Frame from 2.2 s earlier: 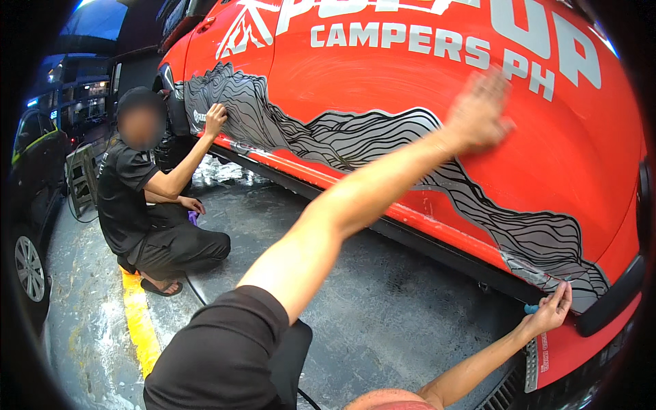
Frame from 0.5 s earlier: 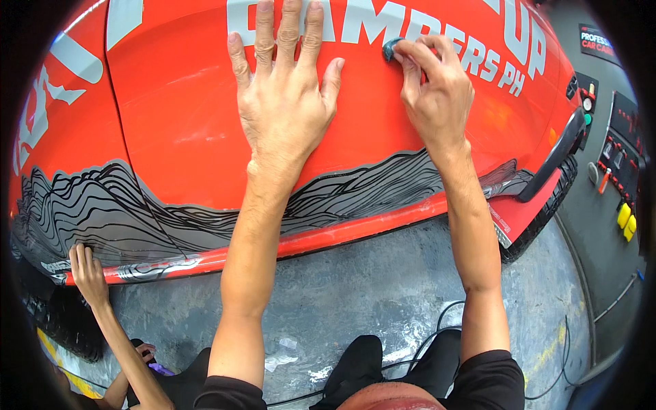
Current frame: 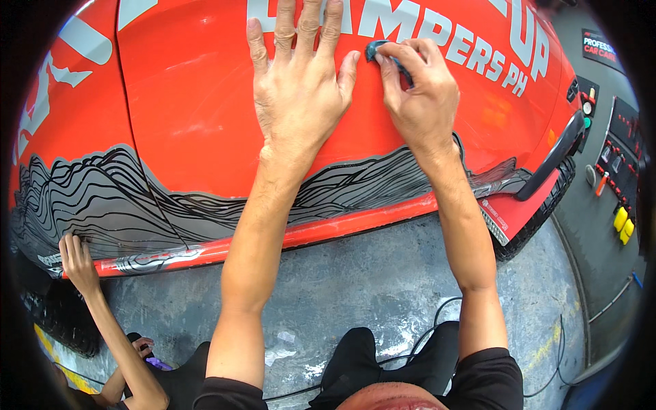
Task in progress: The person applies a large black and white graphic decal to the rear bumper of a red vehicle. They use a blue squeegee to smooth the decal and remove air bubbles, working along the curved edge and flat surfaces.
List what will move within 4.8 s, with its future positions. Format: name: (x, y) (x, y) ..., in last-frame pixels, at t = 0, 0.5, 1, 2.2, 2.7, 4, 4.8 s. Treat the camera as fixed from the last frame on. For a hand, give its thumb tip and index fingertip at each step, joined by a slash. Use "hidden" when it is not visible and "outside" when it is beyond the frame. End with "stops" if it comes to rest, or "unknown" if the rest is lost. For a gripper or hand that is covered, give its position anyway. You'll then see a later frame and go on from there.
blue clay-like smoothing pad: (387, 55) (408, 50) (403, 27) (378, 7) (399, 16) (408, 45) (459, 33)
right hand: (384, 56)/(383, 49) (400, 46)/(404, 39) (397, 18)/(399, 11) (375, 2)/outside (394, 13)/(393, 7) (408, 43)/(407, 39) (450, 24)/(451, 22)

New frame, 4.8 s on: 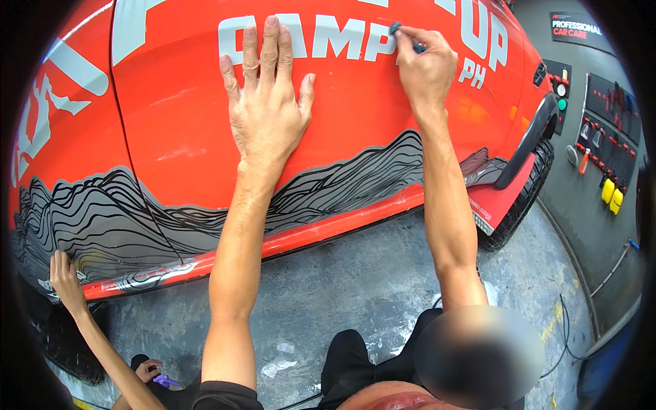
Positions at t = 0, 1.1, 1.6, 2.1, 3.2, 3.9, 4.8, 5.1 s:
blue clay-like smoothing pad: (409, 41) (386, 63) (407, 38) (417, 41) (430, 52) (416, 78) (433, 66) (431, 81)
right hand: (400, 33)/(401, 32) (382, 54)/(382, 50) (399, 30)/(401, 30) (409, 33)/(413, 30) (421, 43)/(418, 37) (405, 71)/(406, 65) (428, 56)/(426, 53) (424, 71)/(423, 67)

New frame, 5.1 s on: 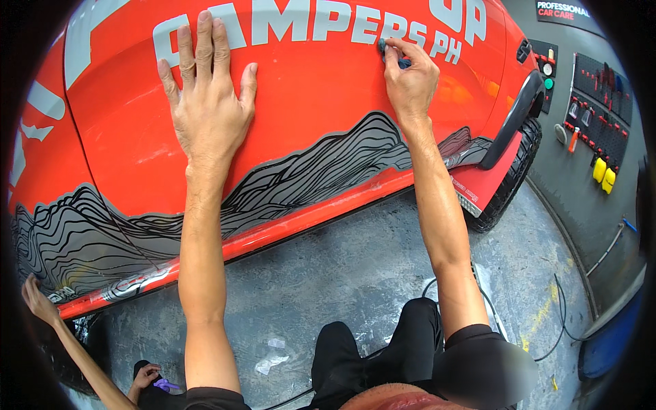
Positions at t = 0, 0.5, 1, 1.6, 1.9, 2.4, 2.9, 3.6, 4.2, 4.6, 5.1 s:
blue clay-like smoothing pad: (396, 56) (356, 44) (254, 47) (264, 45) (266, 73) (254, 105) (249, 30) (249, 26) outside (214, 13) (209, 13)
left hand: (253, 66)/(221, 21) (239, 67)/(199, 30) (236, 80)/(191, 48) (236, 81)/(198, 47) (229, 93)/(215, 62) (217, 97)/(211, 76) (209, 86)/(199, 72) (220, 83)/(197, 59) (242, 89)/(194, 56) stops
right hand: (388, 47)/(386, 42) (349, 19)/(355, 12) (258, 37)/(254, 32) (262, 38)/(259, 33) (236, 62)/(240, 60) (216, 86)/(221, 83) (226, 29)/(231, 22) (222, 25)/(230, 19) (220, 13)/(221, 2) (184, 16)/(201, 11) (175, 17)/(192, 10)

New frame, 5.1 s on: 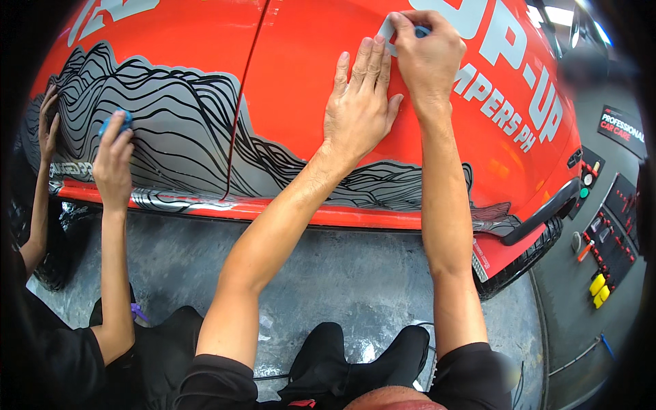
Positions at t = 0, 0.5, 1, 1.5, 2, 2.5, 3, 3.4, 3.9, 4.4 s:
blue clay-like smoothing pad: (420, 32) (406, 46) (413, 56) (400, 53) (419, 33) (411, 30) (387, 23) (385, 22) (378, 11) (354, 20)
left hand: (399, 96)/(385, 49) (382, 104)/(363, 58) (384, 105)/(365, 58) (384, 105)/(365, 58) (384, 103)/(368, 56) (383, 105)/(366, 57) (375, 108)/(361, 61) (376, 108)/(361, 63) (375, 109)/(361, 64) (373, 112)/(359, 68)
right hand: (397, 14)/(405, 17) (382, 31)/(389, 31) (390, 43)/(396, 44) (382, 38)/(387, 38) (396, 18)/(401, 22) (389, 17)/(396, 20) (363, 16)/(366, 14) (361, 13)/(366, 13) (349, 4)/(356, 4) (332, 9)/(340, 6)

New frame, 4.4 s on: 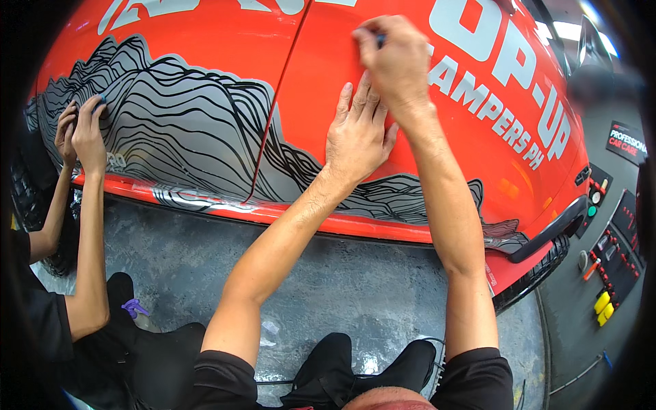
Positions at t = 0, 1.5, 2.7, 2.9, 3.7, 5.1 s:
blue clay-like smoothing pad: (379, 40) (444, 37) outside outside (417, 161) (456, 278)
left hand: (392, 128)/(382, 85) (390, 126)/(383, 81) (389, 127)/(381, 81) (387, 127)/(380, 81) (380, 122)/(374, 76) (517, 166)/(532, 148)
right hand: (360, 28)/(367, 26) (424, 21)/(424, 25) outside/(394, 1) outside (412, 132)/(409, 130) (465, 261)/(463, 261)

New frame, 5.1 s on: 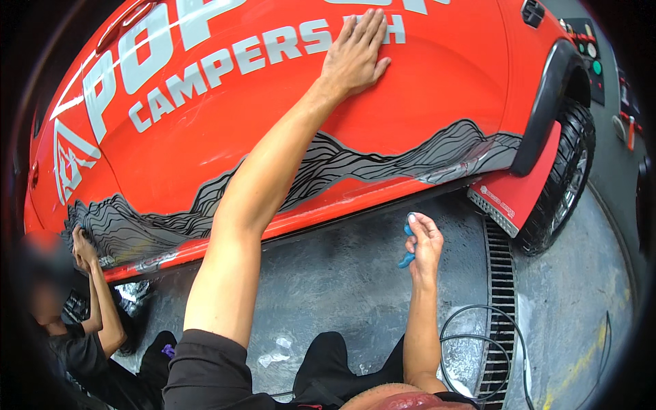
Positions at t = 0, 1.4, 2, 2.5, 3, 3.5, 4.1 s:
blue clay-like smoothing pad: (409, 242) (409, 42) (403, 41) (440, 32) (425, 34) (374, 45) (396, 32)
right hand: (412, 216)/(413, 215) (397, 30)/(400, 32) (387, 33)/(389, 34) (415, 26)/(418, 29) (402, 24)/(407, 27) (357, 40)/(359, 41) (374, 24)/(379, 26)

